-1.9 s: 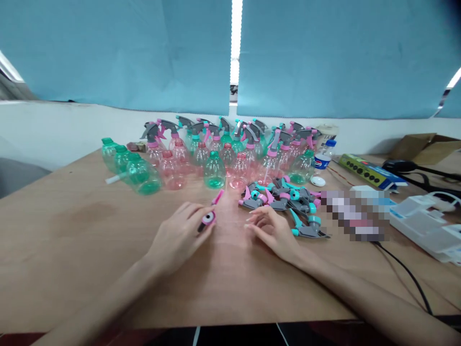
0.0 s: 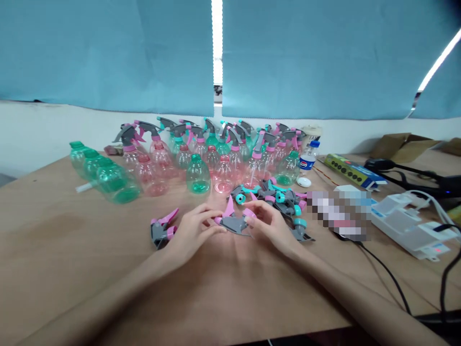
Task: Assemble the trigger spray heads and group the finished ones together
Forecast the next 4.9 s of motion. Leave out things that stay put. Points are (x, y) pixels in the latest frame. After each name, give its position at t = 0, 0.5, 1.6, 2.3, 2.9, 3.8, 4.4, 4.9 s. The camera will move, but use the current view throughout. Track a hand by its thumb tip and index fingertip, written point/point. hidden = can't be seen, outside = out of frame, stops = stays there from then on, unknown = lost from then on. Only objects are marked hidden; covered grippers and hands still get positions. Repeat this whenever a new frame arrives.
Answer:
pink and grey trigger spray head: (234, 222) (233, 237) (231, 239) (232, 238) stops
small white ring gasket: hidden (236, 238) (229, 244) (230, 242) (231, 240) (233, 238) (233, 241) (229, 241)
left hand: (223, 225)/(226, 220) (219, 237)/(227, 228) (226, 249)/(232, 243) (221, 240)/(231, 242) (222, 239)/(228, 239) (227, 241)/(238, 237) (227, 240)/(232, 242) (226, 240)/(229, 246)
right hand: (246, 218)/(244, 207) (229, 253)/(229, 235) (229, 253)/(223, 241) (226, 254)/(224, 237) (230, 248)/(225, 233) (231, 244)/(230, 234) (228, 247)/(229, 237) (227, 248)/(227, 237)

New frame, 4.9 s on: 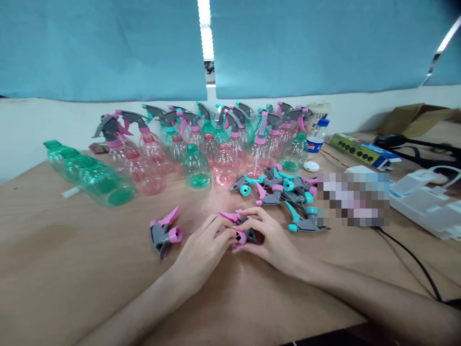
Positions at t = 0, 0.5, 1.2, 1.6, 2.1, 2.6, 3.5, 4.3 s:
left hand: (235, 238)/(238, 244) (230, 236)/(238, 238) (232, 238)/(238, 234) (221, 235)/(237, 238) (236, 245)/(251, 238) (233, 255)/(242, 245) (246, 258)/(246, 248) (242, 253)/(244, 239)

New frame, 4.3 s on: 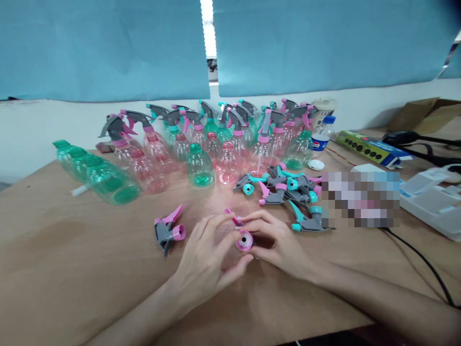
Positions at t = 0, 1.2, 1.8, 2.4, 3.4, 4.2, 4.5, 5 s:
pink and grey trigger spray head: (167, 233) (167, 233) (167, 233) (167, 233) (158, 238) (155, 229) stops
pink and grey trigger spray head: (243, 236) (243, 236) (242, 239) (242, 233) (187, 219) (192, 219) (189, 216) (191, 215)
teal and grey trigger spray head: (246, 185) (246, 185) (246, 185) (246, 185) (246, 185) (246, 185) (243, 186) (241, 199)
small white ring gasket: (244, 240) (244, 240) (244, 243) (245, 235) (189, 219) hidden hidden hidden
left hand: (244, 251)/(246, 237) (240, 251)/(248, 245) (242, 252)/(246, 250) (240, 248)/(248, 233) (159, 263)/(168, 249) (195, 236)/(198, 211) (191, 226)/(191, 210) (186, 222)/(185, 217)
right hand: (243, 248)/(238, 236) (244, 247)/(240, 236) (243, 249)/(237, 239) (243, 243)/(241, 235) (184, 232)/(186, 216) (241, 210)/(241, 201) (236, 198)/(244, 186) (245, 205)/(241, 200)

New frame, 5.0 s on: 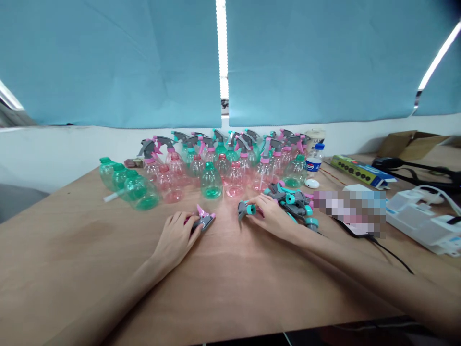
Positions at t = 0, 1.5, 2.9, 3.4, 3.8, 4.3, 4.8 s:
teal and grey trigger spray head: (247, 210) (251, 236) (252, 231) stops
left hand: (201, 225)/(200, 223) (219, 236)/(223, 224) (249, 244)/(256, 233) (248, 245)/(256, 232) (249, 245)/(256, 234) (248, 241)/(254, 234) (247, 240)/(254, 231)
right hand: (250, 214)/(247, 209) (252, 249)/(245, 230) (255, 241)/(247, 226) (255, 241)/(247, 226) (255, 242)/(243, 228) (254, 240)/(244, 225) (254, 239)/(244, 222)

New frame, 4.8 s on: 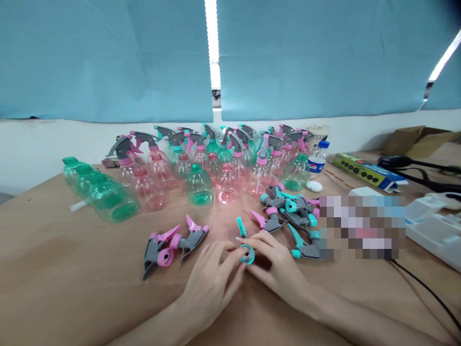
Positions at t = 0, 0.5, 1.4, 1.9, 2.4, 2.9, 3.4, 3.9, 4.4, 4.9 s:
small white ring gasket: (247, 255) (247, 257) (245, 263) (244, 262) (235, 246) (243, 254) (246, 258) (248, 258) stops
left hand: (240, 266)/(249, 253) (239, 259)/(248, 257) (241, 262)/(246, 262) (238, 256)/(245, 262) (230, 249)/(232, 250) (239, 258)/(247, 254) (239, 256)/(247, 251) (238, 263)/(247, 261) (247, 277)/(253, 270) (253, 287)/(254, 271)
right hand: (248, 262)/(236, 242) (245, 263)/(234, 243) (244, 266)/(239, 260) (242, 268)/(236, 253) (246, 261)/(245, 245) (245, 265)/(242, 248) (242, 273)/(239, 252) (244, 271)/(240, 251) (249, 267)/(242, 251) (251, 266)/(242, 250)

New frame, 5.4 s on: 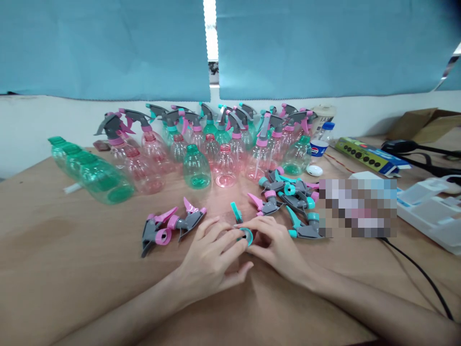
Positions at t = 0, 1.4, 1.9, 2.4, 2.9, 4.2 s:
teal and grey trigger spray head: (245, 234) (248, 233) (222, 194) (181, 225) (177, 209) (177, 209)
pink and grey trigger spray head: (268, 205) (268, 205) (268, 205) (268, 205) (267, 207) (240, 233)
small white ring gasket: (246, 236) (246, 236) (213, 197) hidden hidden hidden
left hand: (249, 260)/(248, 249) (244, 258)/(245, 245) (236, 257)/(229, 263) (239, 265)/(233, 270) (229, 242)/(228, 239) (220, 236)/(223, 234)
right hand: (245, 243)/(236, 230) (246, 242)/(240, 230) (205, 206)/(211, 194) (157, 242)/(152, 229) (256, 209)/(255, 205) (234, 235)/(232, 223)

